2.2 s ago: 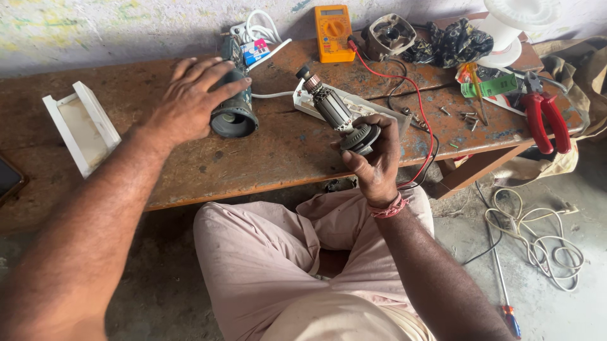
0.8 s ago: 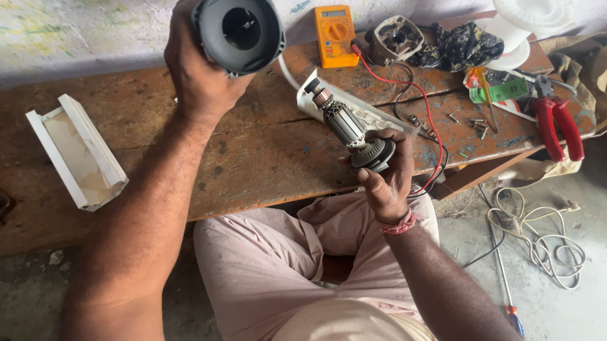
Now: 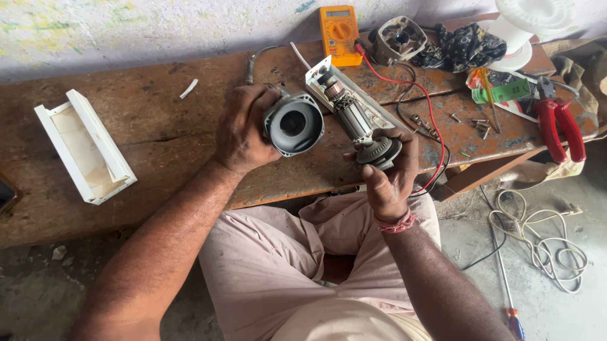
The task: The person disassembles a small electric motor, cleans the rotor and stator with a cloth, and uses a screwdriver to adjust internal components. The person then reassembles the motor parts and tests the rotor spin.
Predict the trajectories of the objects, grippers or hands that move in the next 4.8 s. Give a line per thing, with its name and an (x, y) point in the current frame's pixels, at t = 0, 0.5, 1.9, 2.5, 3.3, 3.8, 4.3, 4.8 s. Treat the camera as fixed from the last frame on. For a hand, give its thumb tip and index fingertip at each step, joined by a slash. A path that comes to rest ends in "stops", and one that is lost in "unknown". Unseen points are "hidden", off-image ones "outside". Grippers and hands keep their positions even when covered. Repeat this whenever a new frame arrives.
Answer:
dark teal motor housing: (289, 121) (299, 123) (304, 124) stops
motor rotor with fan and gear: (357, 121) (388, 146) (337, 155) (334, 151) (331, 146) (331, 145) stops
left hand: (300, 121)/(278, 95) (303, 128)/(281, 93) (306, 132)/(291, 96) (305, 133)/(293, 97) (302, 135)/(294, 97) (300, 138)/(296, 99) (299, 139)/(297, 98) (296, 134)/(301, 98)
right hand: (368, 169)/(386, 133) (400, 213)/(438, 160) (323, 191)/(357, 139) (319, 180)/(341, 125) (318, 173)/(337, 121) (315, 173)/(344, 118) (310, 167)/(353, 119) (296, 170)/(348, 116)

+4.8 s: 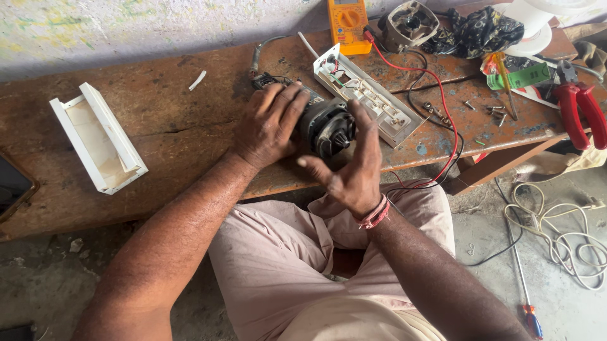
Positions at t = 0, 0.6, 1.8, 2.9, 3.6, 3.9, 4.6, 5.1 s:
dark teal motor housing: (311, 114) (316, 98) (315, 103) (311, 104) stops
motor rotor with fan and gear: (334, 133) (359, 137) (348, 151) (346, 151) (346, 146) stops
left hand: (302, 125)/(306, 88) (287, 112)/(284, 103) (302, 106)/(321, 95) (313, 108)/(317, 100) (309, 104)/(323, 95) stops
right hand: (301, 160)/(354, 103) (324, 141)/(367, 107) (320, 157)/(358, 111) (327, 167)/(363, 126) (327, 162)/(364, 120) (330, 166)/(371, 123) (351, 154)/(356, 151) (348, 154)/(355, 153)

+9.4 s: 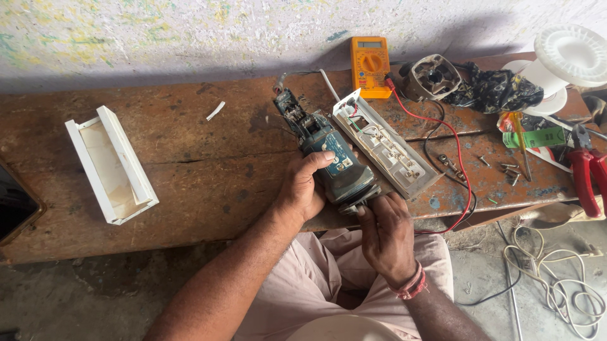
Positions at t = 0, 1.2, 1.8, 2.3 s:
left hand: (328, 156)/(340, 145) (328, 156)/(334, 146) (328, 152)/(325, 133) (326, 153)/(331, 138)
right hand: (362, 209)/(371, 216) (363, 208)/(372, 217) (327, 219)/(389, 168) (361, 192)/(356, 178)

